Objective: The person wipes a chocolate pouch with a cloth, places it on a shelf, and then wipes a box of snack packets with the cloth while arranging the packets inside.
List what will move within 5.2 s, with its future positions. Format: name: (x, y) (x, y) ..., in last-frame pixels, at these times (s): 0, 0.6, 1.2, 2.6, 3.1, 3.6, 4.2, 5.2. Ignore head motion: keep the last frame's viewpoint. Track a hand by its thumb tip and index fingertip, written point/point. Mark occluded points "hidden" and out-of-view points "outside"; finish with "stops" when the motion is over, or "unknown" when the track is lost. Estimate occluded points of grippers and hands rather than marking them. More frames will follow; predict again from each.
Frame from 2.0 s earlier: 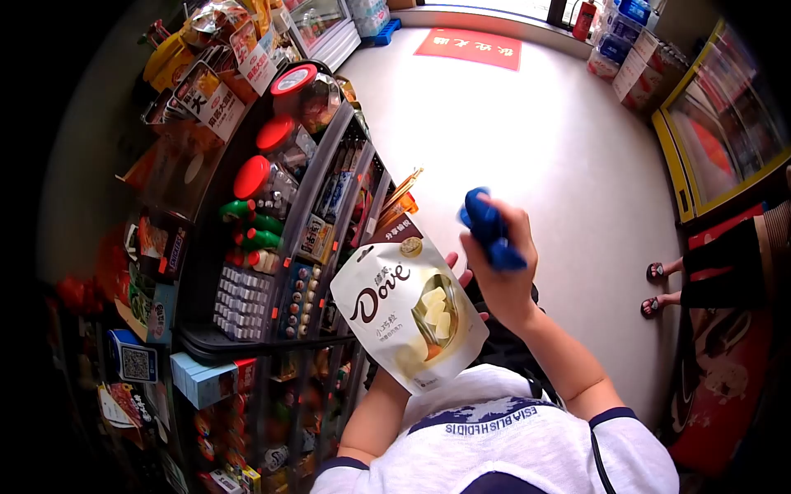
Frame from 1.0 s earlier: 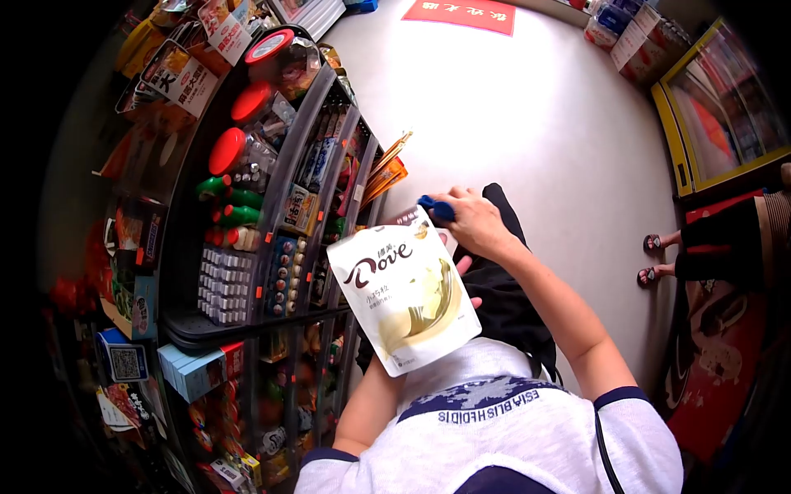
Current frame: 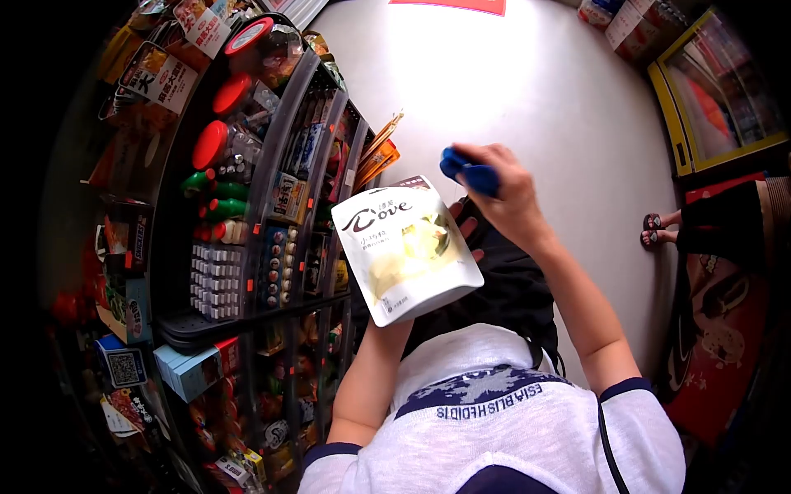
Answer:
white Dove chocolate pouch: (405, 251) (360, 206) (356, 189) (375, 179) (376, 126) (389, 133) (392, 161) (405, 167)
blue cloth: (468, 172) (445, 231) (519, 230) (493, 287) (539, 254) (423, 206) (493, 169) (472, 194)
left hand: (370, 228)/(433, 199) (355, 186)/(389, 143) (339, 159)/(379, 118) (331, 196)/(329, 130) (351, 176)/(364, 144) (357, 189)/(399, 165) (353, 195)/(388, 166) (361, 195)/(400, 174)
right hand: (466, 184)/(457, 149) (429, 275)/(419, 249) (514, 246)/(519, 216) (520, 260)/(452, 235) (578, 211)/(530, 203) (423, 249)/(406, 204) (501, 192)/(489, 159) (492, 223)/(460, 193)

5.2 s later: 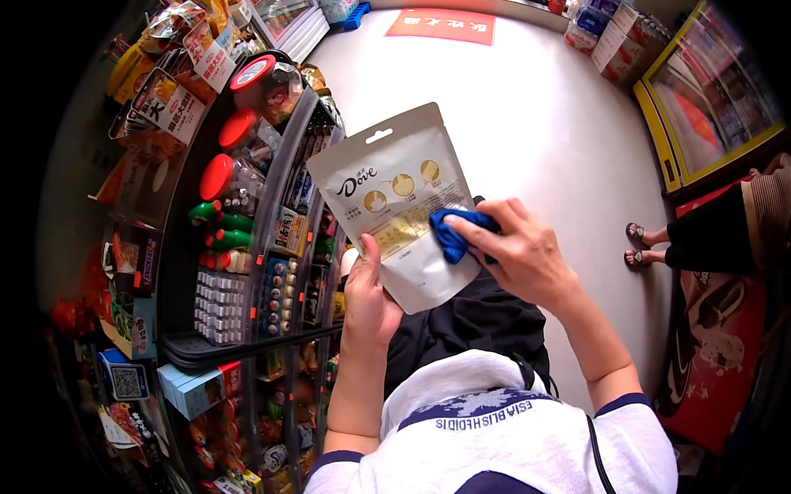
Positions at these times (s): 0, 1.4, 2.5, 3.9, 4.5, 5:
white Dove chocolate pouch: (398, 207) (433, 231) (395, 202) (352, 200) (388, 211) (289, 220)
blue cloth: (457, 231) (406, 215) (399, 271) (457, 262) (373, 241) (335, 288)
left hand: (359, 233)/(393, 213) (442, 291)/(438, 247) (347, 234)/(387, 208) (314, 261)/(362, 210) (335, 271)/(383, 236) (264, 273)/(302, 232)
right hand: (476, 256)/(446, 231) (425, 233)/(402, 194) (428, 295)/(401, 268) (447, 284)/(426, 260) (408, 278)/(374, 254) (388, 313)/(342, 306)

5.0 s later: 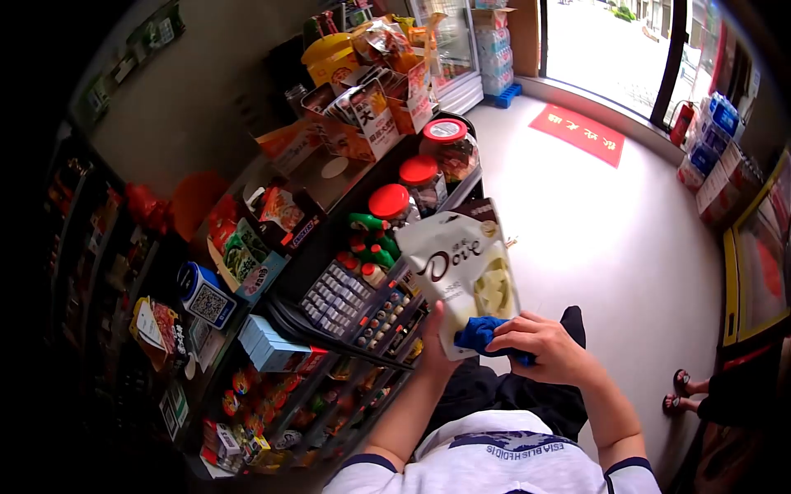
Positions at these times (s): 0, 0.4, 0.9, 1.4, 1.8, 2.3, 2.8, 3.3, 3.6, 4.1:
white Dove chocolate pouch: (463, 274) (389, 273) (323, 281) (351, 245) (411, 246) (452, 236) (443, 238) stops
blue cloth: (487, 336) (482, 327) (409, 336) (418, 364) (461, 366) (493, 368) (486, 371) stops
left hand: (429, 302)/(465, 286) (355, 315)/(385, 286) (302, 338)/(348, 289) (368, 322)/(325, 289) (391, 314)/(356, 277) (429, 319)/(404, 277) (421, 327)/(390, 281) (428, 321)/(399, 277) (438, 319)/(398, 279) (438, 320)/(402, 281)
right hand: (512, 366)/(491, 349) (484, 334)/(478, 312) (410, 338)/(380, 291) (424, 306)/(408, 295) (460, 304)/(446, 299) (501, 302)/(483, 291) (491, 306)/(478, 289) stops

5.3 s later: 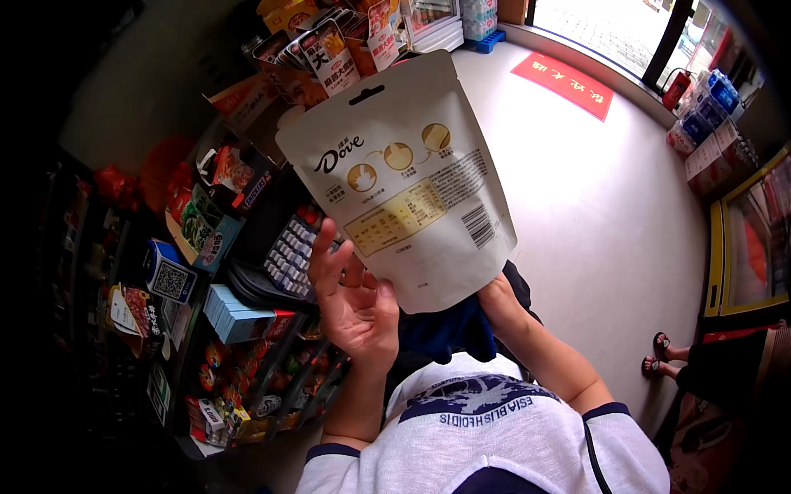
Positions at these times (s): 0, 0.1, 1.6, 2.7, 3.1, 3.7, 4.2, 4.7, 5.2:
white Dove chocolate pouch: (400, 183) (401, 183) (396, 188) (434, 200) (532, 210) (414, 198) (349, 258) (319, 271) (319, 263)
blue cloth: (447, 332) (448, 332) (442, 338) (578, 310) (618, 298) (539, 290) (377, 171) (257, 116) (269, 128)
left hand: (389, 284)/(343, 243) (388, 284)/(344, 242) (379, 292)/(341, 255) (459, 314)/(427, 199) (539, 266)/(525, 219) (392, 216)/(419, 215) (336, 281)/(342, 267) (302, 291)/(305, 275) (304, 288)/(306, 268)
right hand: (459, 262)/(443, 245) (460, 261)/(444, 245) (452, 264)/(437, 247) (495, 249)/(501, 221) (570, 274)/(589, 246) (524, 284)/(520, 261) (370, 141)/(372, 134) (261, 128)/(252, 117) (278, 142)/(266, 141)

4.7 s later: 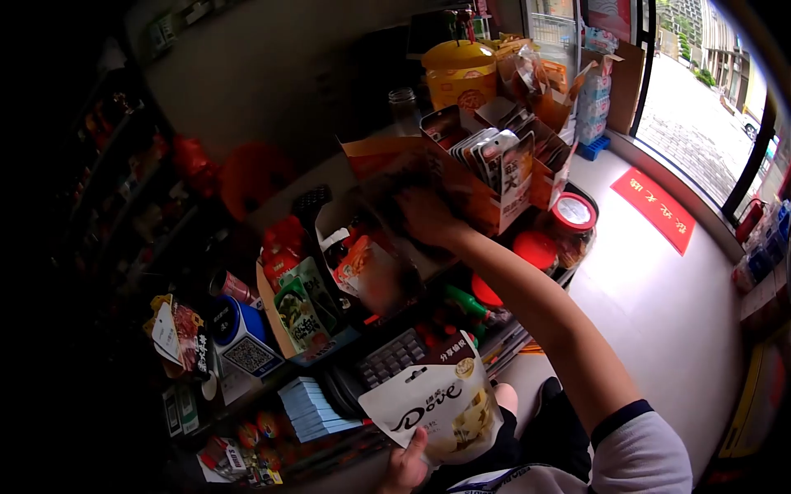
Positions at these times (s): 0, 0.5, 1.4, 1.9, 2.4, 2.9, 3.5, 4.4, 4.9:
white Dove chocolate pouch: (435, 405) (441, 401) (408, 422) (280, 166) (378, 144) (392, 150) (405, 149) stops
blue cloth: (402, 198) (417, 224) (447, 234) (442, 230) (444, 235) (444, 240) (471, 242) (599, 434) (597, 407)
left hand: (418, 427)/(418, 404) (425, 429)/(425, 402) (386, 458)/(384, 423) (261, 167)/(278, 165) (371, 135)/(368, 141) (386, 156)/(378, 155) (387, 149)/(373, 130) (476, 175)/(444, 169) (477, 177)/(449, 164)
right hand: (403, 214)/(395, 196) (425, 247)/(408, 237) (437, 244)/(423, 224) (428, 258)/(418, 235) (430, 258)/(422, 237) (430, 257)/(421, 238) (474, 248)/(475, 245) (605, 425)/(596, 429) (603, 395)/(590, 398)

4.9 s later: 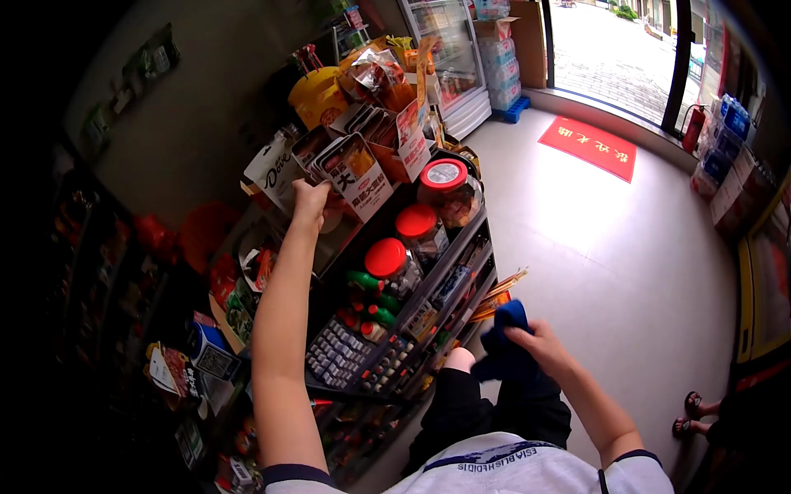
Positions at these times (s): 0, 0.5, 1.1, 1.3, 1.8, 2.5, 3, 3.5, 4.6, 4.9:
blue cloth: (507, 345) (439, 245) (419, 204) (406, 224) (389, 245) (346, 272) (350, 294) (350, 292) (338, 329) (328, 347)
left hand: (333, 179)/(315, 177) (312, 178)/(307, 178) (320, 184)/(312, 181) (318, 187)/(312, 181) (322, 233)/(306, 219) (331, 298)/(336, 278) (333, 289)/(340, 277) (331, 286)/(346, 274) (310, 325)/(323, 312) (303, 345)/(313, 332)
right hand: (506, 331)/(500, 337) (439, 235)/(435, 222) (393, 218)/(392, 211) (379, 239)/(376, 233) (354, 266)/(352, 261) (341, 299)/(328, 273) (339, 272)/(329, 271) (339, 264)/(332, 265) (350, 309)/(318, 291) (335, 337)/(304, 306)

